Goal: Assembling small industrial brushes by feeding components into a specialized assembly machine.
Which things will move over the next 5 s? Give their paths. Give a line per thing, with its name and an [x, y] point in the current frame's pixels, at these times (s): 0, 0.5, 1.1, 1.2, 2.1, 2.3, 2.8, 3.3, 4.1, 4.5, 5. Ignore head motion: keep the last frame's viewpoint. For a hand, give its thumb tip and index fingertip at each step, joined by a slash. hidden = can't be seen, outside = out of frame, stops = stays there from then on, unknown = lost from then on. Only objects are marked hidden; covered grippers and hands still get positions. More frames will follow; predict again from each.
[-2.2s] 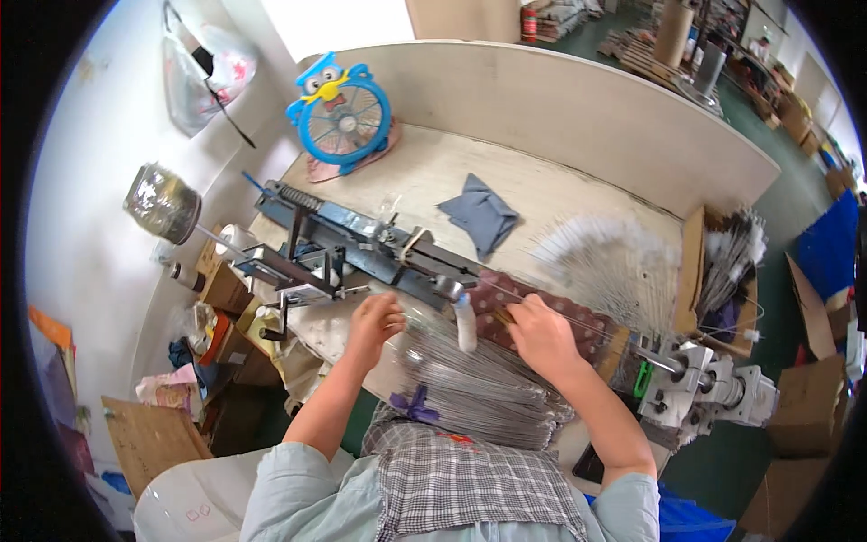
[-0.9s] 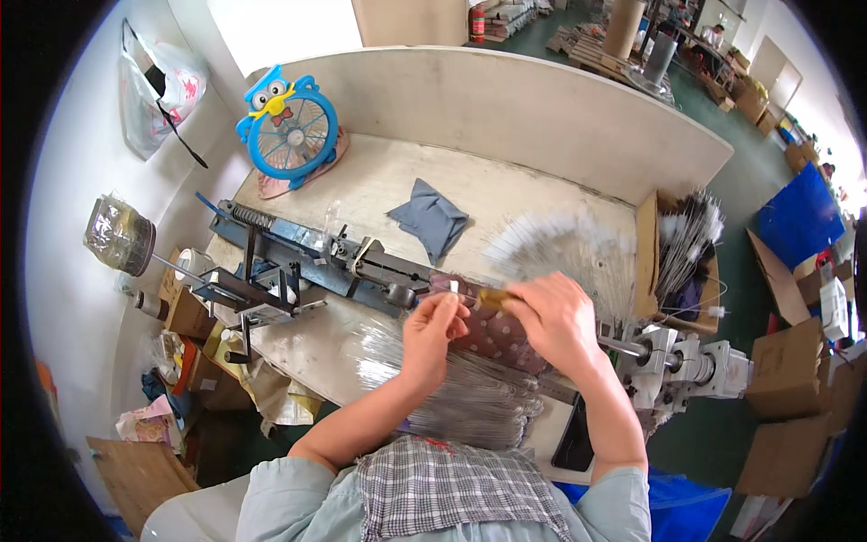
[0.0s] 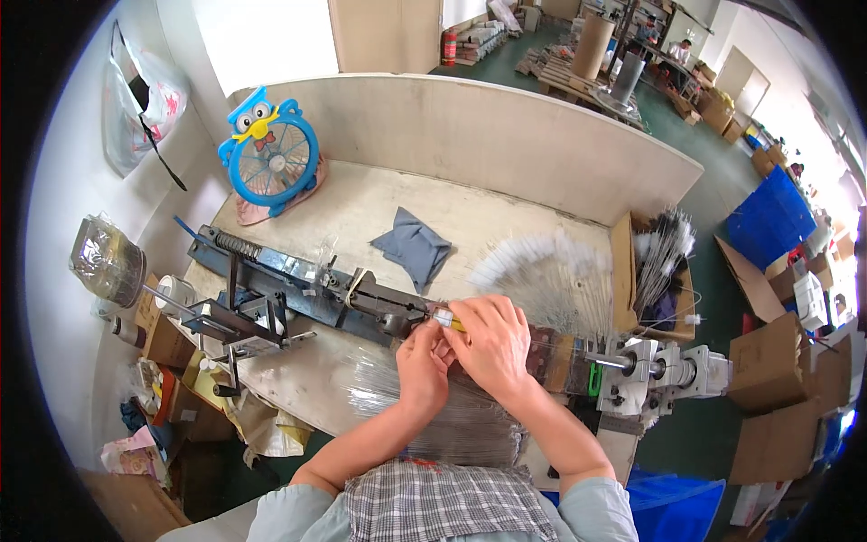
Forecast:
yellow bristle clip: [457, 324] [442, 314] [451, 322] [451, 322] [449, 326] [448, 332] [442, 339] stops
wire-stem brush: hidden hidden hidden hidden [481, 334] [482, 331] [503, 336] [503, 336] [503, 336] [498, 340] [523, 318]
white bristle tuft: [443, 317] [446, 317] [442, 322] [444, 322] [463, 326] [463, 326] [463, 326] [463, 326] [463, 326] [467, 337] hidden
left hand: [427, 322]/[440, 322] [441, 324]/[442, 321] [444, 326]/[444, 321] [446, 326]/[444, 322] [401, 323]/[441, 322] [407, 323]/[443, 319] [241, 366]/[254, 365] [255, 371]/[263, 368] [377, 350]/[412, 376] [532, 350]/[536, 340] [518, 335]/[527, 328]
right hand: [453, 330]/[455, 307] [466, 334]/[462, 318] [464, 335]/[463, 315] [466, 334]/[464, 316] [484, 346]/[484, 336] [489, 343]/[489, 328] [496, 401]/[494, 391] [517, 405]/[514, 398] [529, 413]/[529, 407] [543, 412]/[536, 405] [555, 422]/[554, 416]

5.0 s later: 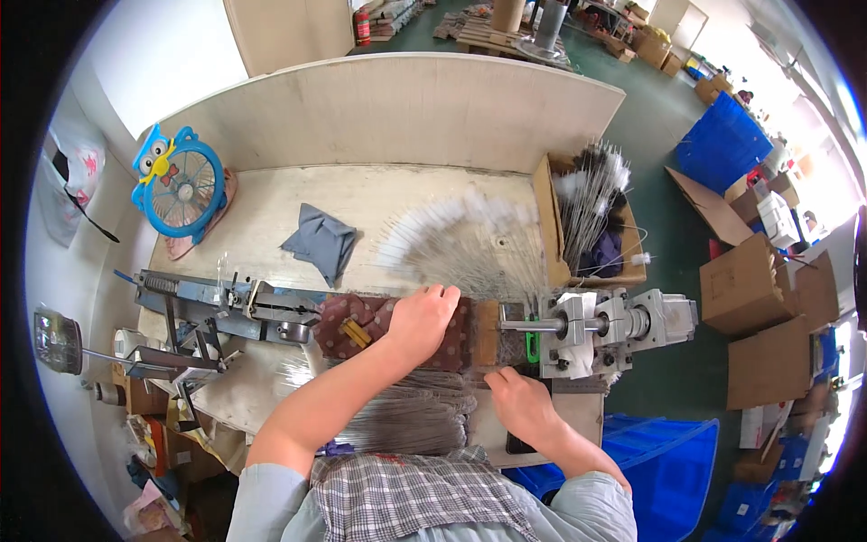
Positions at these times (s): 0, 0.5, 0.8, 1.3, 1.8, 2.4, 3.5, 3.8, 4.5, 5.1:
yellow bristle clip: [355, 332] [355, 332] [355, 332] [355, 332] [355, 332] [355, 332] [390, 339] [415, 312] [353, 303] [353, 319]
white wrapped clamp lever: [313, 356] [313, 356] [313, 356] [313, 356] [253, 341] [336, 356] [323, 352] stops
wire-stem brush: hidden [490, 349] [453, 319] [362, 323] [356, 312] [352, 320] stops
white bristle tuft: hidden hidden hidden hidden hidden hidden [259, 358] [386, 316] [346, 311] [336, 313]
left hand: [439, 310]/[447, 302] [444, 301]/[451, 283] [378, 360]/[379, 348] [389, 370]/[401, 369] [263, 335]/[292, 349] [355, 345]/[357, 344] [265, 364]/[271, 366] [385, 331]/[398, 331] [346, 316]/[357, 322] [324, 316]/[347, 313]
right hand: [501, 396]/[498, 389] [597, 360]/[590, 343] [531, 299]/[524, 290] [411, 326]/[411, 317] [339, 315]/[339, 312] [367, 334]/[361, 321] [411, 337]/[395, 322] [427, 316]/[423, 300] [363, 306]/[364, 299] [348, 323]/[348, 300]

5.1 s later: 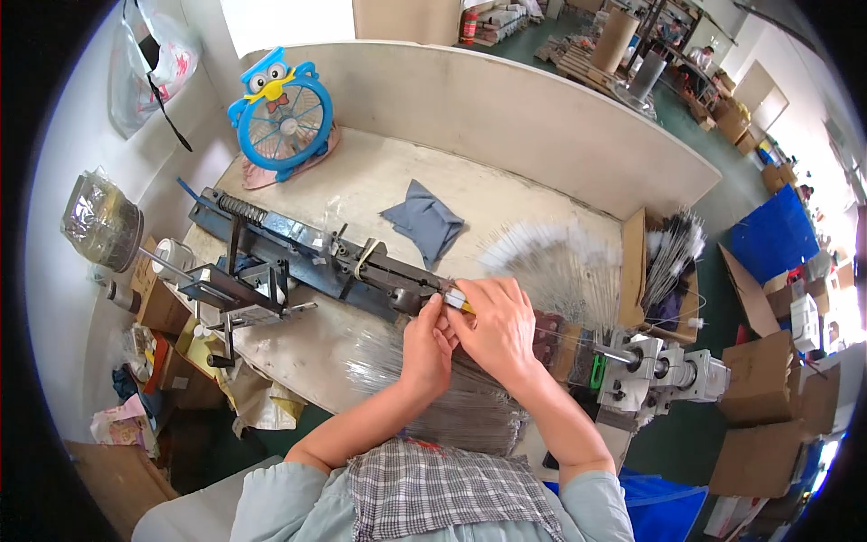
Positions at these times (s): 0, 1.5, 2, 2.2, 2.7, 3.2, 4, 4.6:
white wrapped clamp lever: [430, 330] [430, 330] [430, 330] [430, 330] [430, 330] [430, 330] [453, 343] [375, 314]
wire-stem brush: [542, 331] hidden [498, 311] [498, 318] [522, 320] stops
white bristle tuft: [454, 297] [458, 297] [477, 306] stops
black crank handle: [219, 360] [219, 360] [219, 360] [219, 360] [219, 360] [206, 336] [225, 357] [225, 357]
left hand: [434, 296]/[456, 299] [458, 305]/[458, 302] [436, 297]/[457, 297] [418, 297]/[456, 299] [409, 329]/[417, 319] [193, 329]/[207, 332] [459, 328]/[472, 339] [537, 365]/[538, 355]
right hand: [460, 309]/[467, 287] [478, 316]/[478, 297] [494, 322]/[499, 307] [495, 329]/[499, 320] [526, 366]/[525, 354] [535, 395]/[536, 392] [546, 398]/[543, 387] [633, 342]/[632, 327]

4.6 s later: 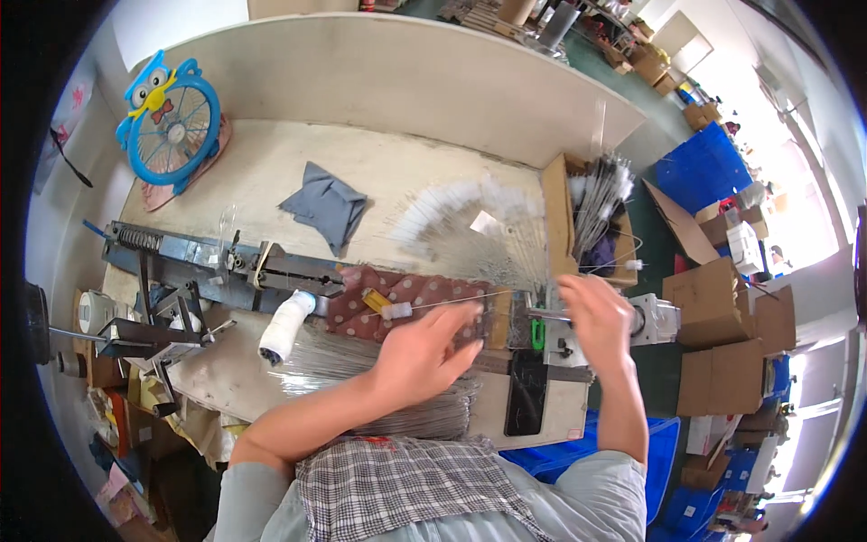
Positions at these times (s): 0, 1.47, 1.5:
white wrapped clamp lever: [284, 327] [354, 330] [354, 331]
thin metal wire stem: [542, 285] [359, 282] [365, 284]
left hand: [467, 342]/[465, 330] [353, 316]/[353, 316] [354, 315]/[354, 312]
right hand: [568, 298]/[563, 283] [370, 284]/[373, 280] [378, 287]/[381, 283]

